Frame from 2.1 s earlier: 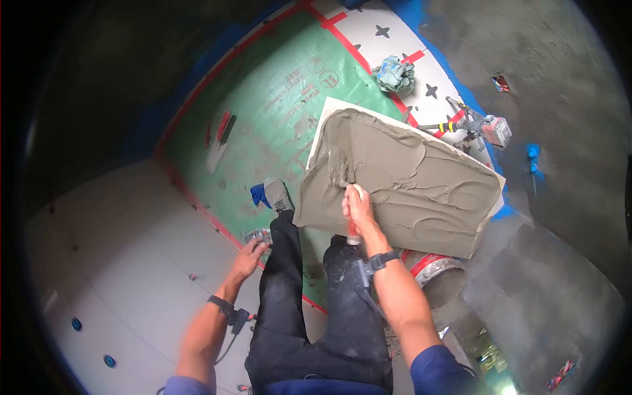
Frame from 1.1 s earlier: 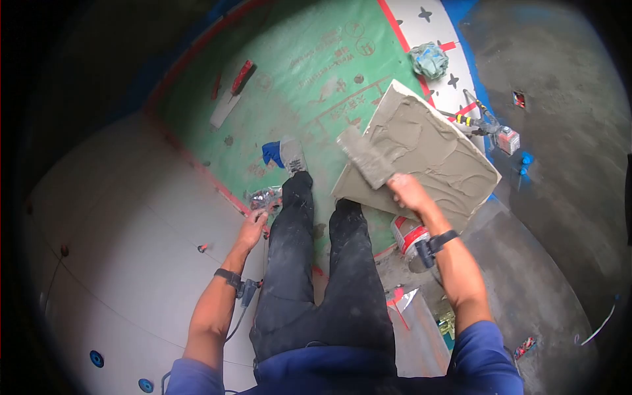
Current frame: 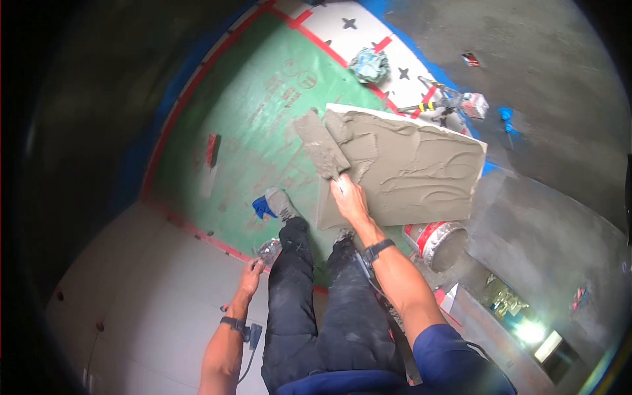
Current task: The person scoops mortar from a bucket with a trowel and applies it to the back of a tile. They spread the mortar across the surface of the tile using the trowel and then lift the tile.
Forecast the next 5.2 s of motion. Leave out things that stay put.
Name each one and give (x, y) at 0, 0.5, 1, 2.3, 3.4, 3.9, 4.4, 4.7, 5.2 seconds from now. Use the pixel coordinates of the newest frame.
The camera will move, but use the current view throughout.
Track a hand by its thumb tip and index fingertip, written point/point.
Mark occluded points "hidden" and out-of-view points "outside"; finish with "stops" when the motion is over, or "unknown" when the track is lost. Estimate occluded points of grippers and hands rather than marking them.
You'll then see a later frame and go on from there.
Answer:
margin trowel with red handle: (329, 158) (397, 190) (380, 118) (317, 97) (406, 162) (354, 160) (426, 169) (423, 180) (468, 159)
left hand: (261, 261)/(260, 259) (261, 253)/(259, 251) (284, 245)/(281, 243) (257, 249)/(259, 249) (269, 241)/(266, 238) (282, 251)/(277, 247) (269, 255)/(267, 253) (298, 254)/(292, 252) (366, 246)/(357, 243)
right hand: (332, 182)/(341, 184) (403, 208)/(407, 214) (387, 127)/(387, 137) (324, 103)/(325, 115) (401, 181)/(407, 184) (357, 179)/(356, 185) (424, 181)/(423, 186) (432, 192)/(429, 199) (469, 165)/(465, 173)

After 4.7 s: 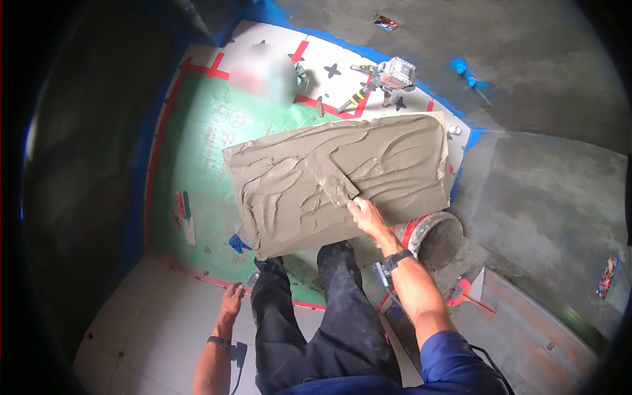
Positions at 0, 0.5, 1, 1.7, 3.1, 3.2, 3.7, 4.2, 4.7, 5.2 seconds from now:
margin trowel with red handle: (341, 189) (393, 145) (343, 142) (451, 115) (443, 158) (437, 162) (437, 214) (412, 170) (453, 191) (456, 162)
left hand: (241, 285)/(242, 283) (286, 273)/(284, 270) (272, 277)/(274, 275) (304, 266)/(301, 264) (335, 264)/(331, 263) (344, 260)/(339, 258) (324, 268)/(319, 266) (280, 281)/(276, 278) (335, 272)/(329, 271) (394, 259)/(383, 259)
right hand: (353, 200)/(357, 208) (396, 153)/(395, 163) (346, 154)/(348, 162) (446, 119)/(446, 126) (444, 173)/(444, 175) (435, 178)/(437, 181) (429, 229)/(432, 230) (411, 179)/(406, 182) (463, 202)/(463, 199) (468, 175)/(467, 174)

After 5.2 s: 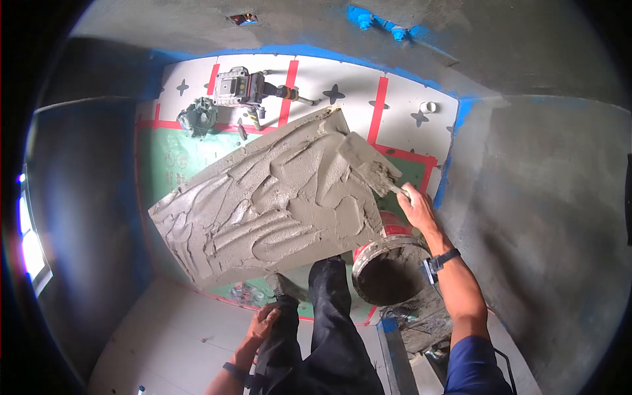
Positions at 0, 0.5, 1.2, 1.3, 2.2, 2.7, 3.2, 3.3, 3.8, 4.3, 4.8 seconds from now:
margin trowel with red handle: (378, 174) (369, 102) (414, 261) (409, 251) (395, 255) (296, 283) (341, 295) (304, 300) (211, 300) (289, 295) (259, 297)
left hand: (276, 311)/(276, 305) (269, 315)/(271, 310) (278, 314)/(278, 308) (278, 314)/(278, 310) (284, 327)/(284, 320) (281, 338)/(282, 331) (252, 350)/(253, 343) (248, 350)/(250, 343) (234, 347)/(238, 342) (231, 343)/(236, 337) (232, 342)/(236, 337)
right hand: (401, 192)/(406, 189) (386, 126)/(395, 123) (418, 277)/(424, 277) (421, 270)/(428, 268) (407, 269)/(411, 264) (311, 298)/(320, 294) (344, 303)/(347, 310) (308, 308)/(311, 314) (214, 310)/(222, 310) (289, 308)/(299, 310) (265, 314)/(276, 312)

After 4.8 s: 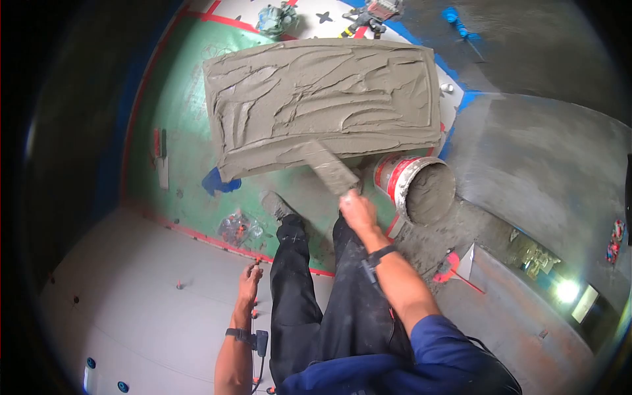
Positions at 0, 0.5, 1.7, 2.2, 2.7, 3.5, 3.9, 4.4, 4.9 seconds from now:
margin trowel with red handle: (338, 178) (283, 179) (335, 114) (286, 127) (320, 104) (321, 122) (349, 159) stops
left hand: (257, 266)/(257, 263) (268, 262)/(268, 259) (253, 261)/(254, 258) (250, 256)/(253, 253) (247, 255)/(250, 253) (234, 222)/(230, 212) (238, 149)/(236, 119) (240, 142)/(239, 118) (241, 117)/(241, 121)
right hand: (344, 198)/(353, 199) (300, 187)/(303, 194) (333, 120)/(332, 131) (299, 141)/(307, 134) (319, 119)/(326, 126) (331, 137)/(336, 148) (358, 179)/(367, 184) (360, 183)/(367, 188) (361, 184)/(368, 191)

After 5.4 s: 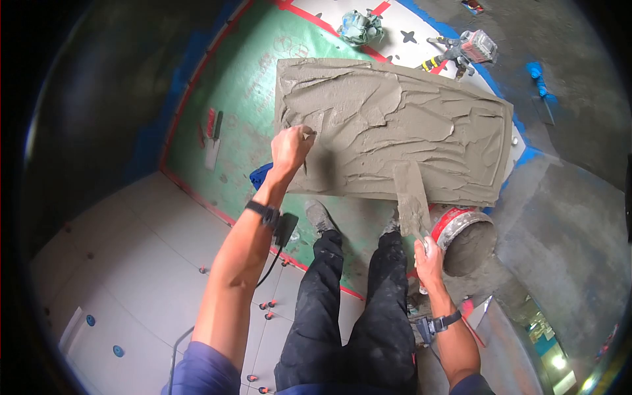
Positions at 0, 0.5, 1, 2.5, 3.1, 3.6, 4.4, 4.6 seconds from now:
margin trowel with red handle: (414, 214) (420, 228) (436, 241) (341, 187) (432, 172) (366, 142) (368, 122) (329, 112)
left hand: (312, 138)/(307, 138) (291, 151)/(298, 147) (496, 298)/(497, 272) (291, 236)/(289, 243) (277, 240)/(277, 246) (297, 231)/(297, 238) (290, 226)/(290, 232) (292, 227)/(292, 233)
right hand: (417, 241)/(420, 249) (418, 252)/(417, 253) (436, 259)/(441, 251) (357, 202)/(366, 199) (429, 194)/(435, 198) (373, 165)/(379, 172) (364, 145)/(370, 150) (334, 130)/(329, 138)

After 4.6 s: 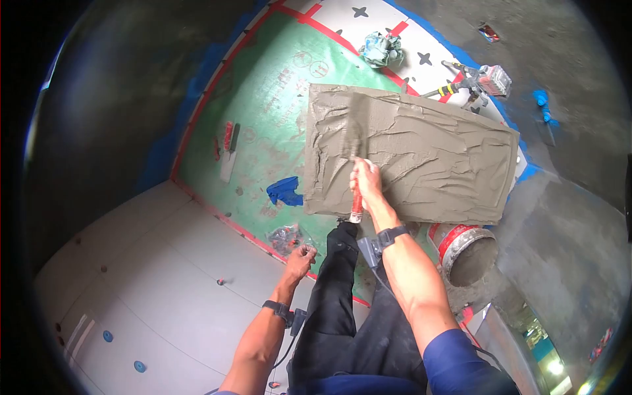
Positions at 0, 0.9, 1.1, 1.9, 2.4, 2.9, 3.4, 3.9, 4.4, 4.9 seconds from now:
margin trowel with red handle: (357, 143) (465, 166) (452, 171) (488, 206) (482, 232) (488, 237) (445, 249) (462, 254) (417, 244) (377, 240)
left hand: (315, 250)/(314, 255) (314, 251)/(313, 255) (317, 254)/(315, 258) (349, 254)/(344, 256) (344, 258)/(338, 259) (340, 260)/(335, 262) (354, 273)/(347, 273) (343, 276)/(335, 276) (349, 270)/(344, 270) (330, 281)/(328, 283)
right hand: (362, 161)/(357, 169) (458, 181)/(461, 187) (448, 175)/(444, 184) (477, 214)/(473, 219) (470, 239)/(467, 245) (480, 252)/(480, 253) (448, 266)/(442, 269) (460, 266)/(455, 268) (427, 260)/(429, 256) (388, 254)/(392, 251)

